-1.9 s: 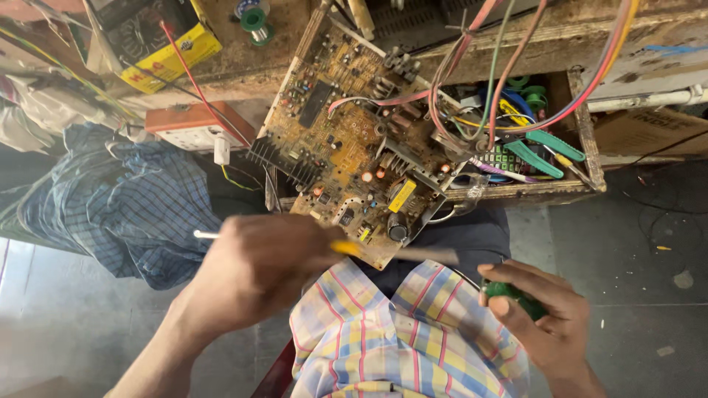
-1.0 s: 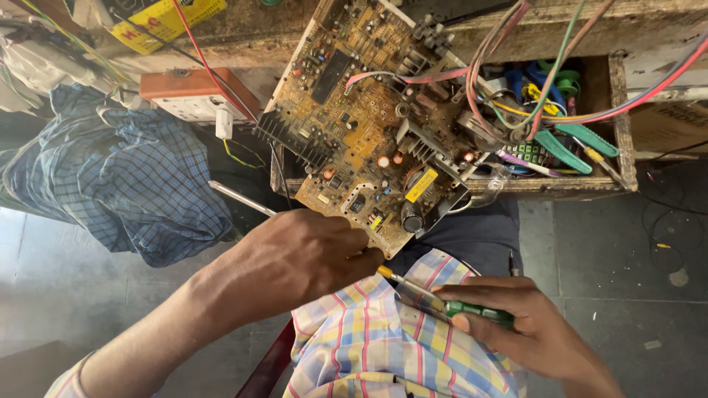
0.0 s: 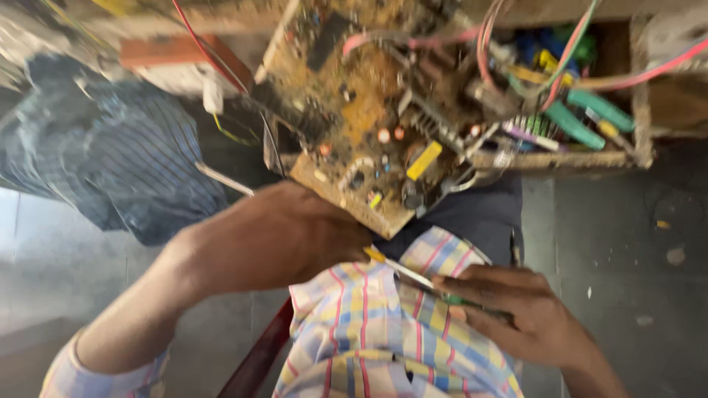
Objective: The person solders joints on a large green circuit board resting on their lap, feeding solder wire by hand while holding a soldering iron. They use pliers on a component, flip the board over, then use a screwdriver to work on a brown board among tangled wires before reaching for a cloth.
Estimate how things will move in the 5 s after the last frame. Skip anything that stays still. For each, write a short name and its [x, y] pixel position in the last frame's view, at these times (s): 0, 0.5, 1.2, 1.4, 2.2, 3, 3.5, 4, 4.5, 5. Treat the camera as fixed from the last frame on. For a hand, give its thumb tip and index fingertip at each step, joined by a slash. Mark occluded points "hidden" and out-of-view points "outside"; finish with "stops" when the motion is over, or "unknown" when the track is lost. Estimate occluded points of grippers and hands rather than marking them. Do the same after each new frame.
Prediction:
screwdriver with green handle and yellow shaft: [404, 271] [412, 260] [410, 263] [420, 270] [533, 186] [511, 173] [499, 167] [501, 165] [504, 169] [524, 181]
brown circuit board: [365, 111] [365, 111] [365, 111] [365, 111] [389, 105] [380, 107] [377, 99] [378, 97] [372, 101] [376, 86]
left hand: [342, 259]/[371, 246] [349, 251]/[369, 241] [366, 256]/[378, 237] [387, 272]/[395, 256] [397, 80]/outside [390, 68]/[422, 6] [398, 36]/[430, 2] [395, 43]/[421, 0] [386, 44]/outside [385, 20]/outside
right hand: [465, 311]/[444, 279] [466, 305]/[452, 270] [457, 293]/[440, 266] [450, 299]/[436, 267] [571, 233]/[575, 203] [547, 213]/[538, 189] [552, 203]/[516, 201] [530, 211]/[539, 185] [557, 218]/[540, 195] [563, 201]/[541, 203]

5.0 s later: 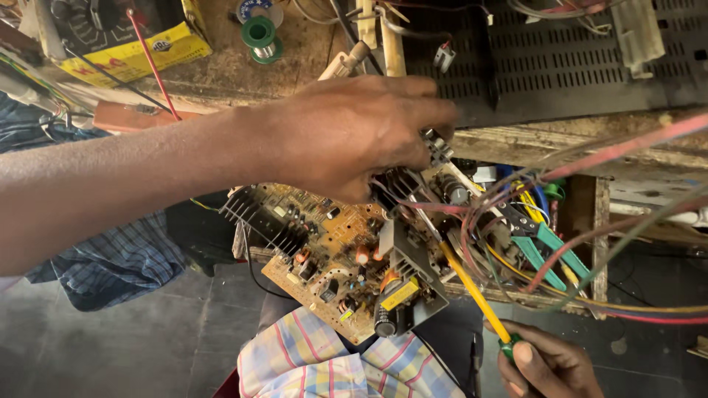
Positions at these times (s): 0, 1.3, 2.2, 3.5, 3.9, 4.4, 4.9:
screwdriver with green handle and yellow shaft: [485, 307] [472, 296] [468, 291] [462, 301] [469, 310] [462, 298] [459, 305]
brown circuit board: [348, 230] [345, 228] [337, 230] stops
left hand: [365, 182]/[411, 168] [376, 193]/[402, 162] [371, 211]/[396, 167] [387, 219]/[375, 173] [358, 216]/[384, 172] [375, 215]/[378, 175] [356, 207]/[374, 170]
right hand: [518, 344]/[498, 332] [514, 334]/[496, 310] [485, 354]/[505, 328] [477, 355]/[491, 325] [524, 365]/[492, 334] [476, 357]/[492, 333] [475, 359]/[494, 337]

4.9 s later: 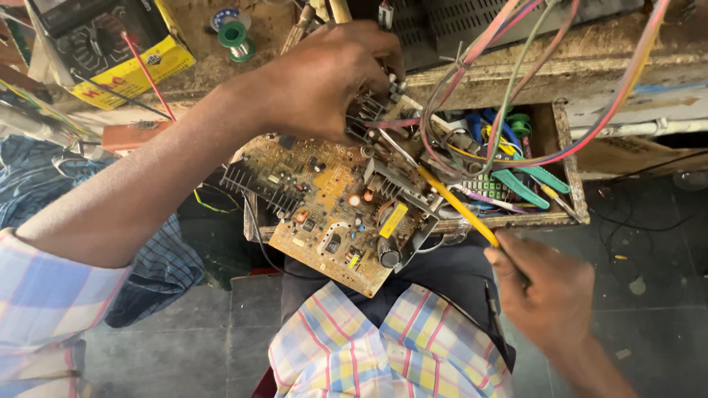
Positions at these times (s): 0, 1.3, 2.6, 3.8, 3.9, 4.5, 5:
brown circuit board: [342, 177] [340, 177] [341, 179] [352, 184] [356, 186] stops
left hand: [357, 140]/[365, 101] [363, 142]/[366, 102] [359, 145]/[366, 104] [366, 158]/[406, 108] [372, 155]/[408, 115] [369, 125]/[381, 110] [370, 125]/[372, 122]
right hand: [490, 252]/[502, 230] [487, 252]/[498, 226] [490, 258]/[499, 229] [502, 265]/[523, 231] [501, 266]/[520, 232] [512, 262]/[507, 229] [512, 261]/[520, 228]

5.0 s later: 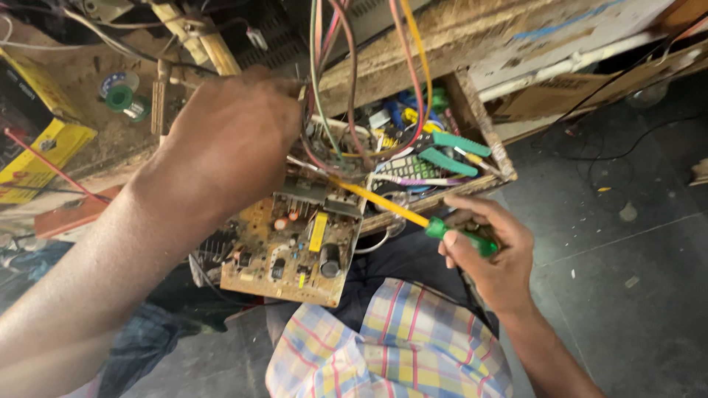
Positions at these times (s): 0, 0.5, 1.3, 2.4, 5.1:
screwdriver with green handle and yellow shaft: [396, 209] [390, 204] [426, 218] [499, 166] hidden
brown circuit board: [274, 205] [275, 205] [269, 202] [258, 200] hidden
left hand: [266, 145]/[268, 141] [261, 143]/[278, 117] [272, 134]/[281, 118] [275, 147]/[277, 131] unknown
right hand: [447, 233]/[449, 199] [441, 237]/[441, 198] [479, 254]/[487, 224] [538, 204]/[552, 195] unknown

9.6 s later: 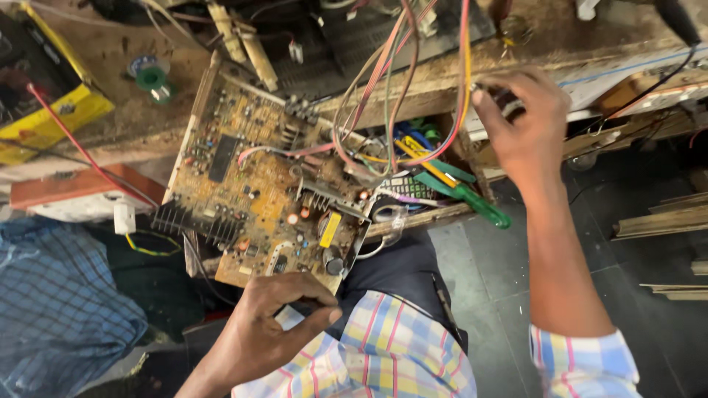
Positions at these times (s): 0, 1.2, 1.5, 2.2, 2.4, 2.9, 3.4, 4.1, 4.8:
small dark electronic component: [476, 87] [481, 53] [476, 62] [476, 62] [476, 62] hidden hidden hidden hidden
black multimeter probe with lead: [445, 301] [445, 301] [445, 301] [445, 301] [445, 301] hidden hidden [400, 342] [408, 322]
left hand: [337, 315]/[329, 306] [323, 295]/[317, 286] [322, 298]/[312, 289] [322, 277]/[321, 272] [325, 276]/[327, 275] [328, 349]/[327, 344] [273, 363]/[272, 355] [300, 381]/[306, 352] outside
right hand: [478, 97]/[488, 86] [496, 60]/[488, 46] [500, 63]/[498, 41] [509, 141]/[514, 124] [490, 216]/[486, 199] [382, 313]/[377, 300] [381, 298]/[381, 284] [400, 349]/[390, 338] [389, 339]/[384, 318]

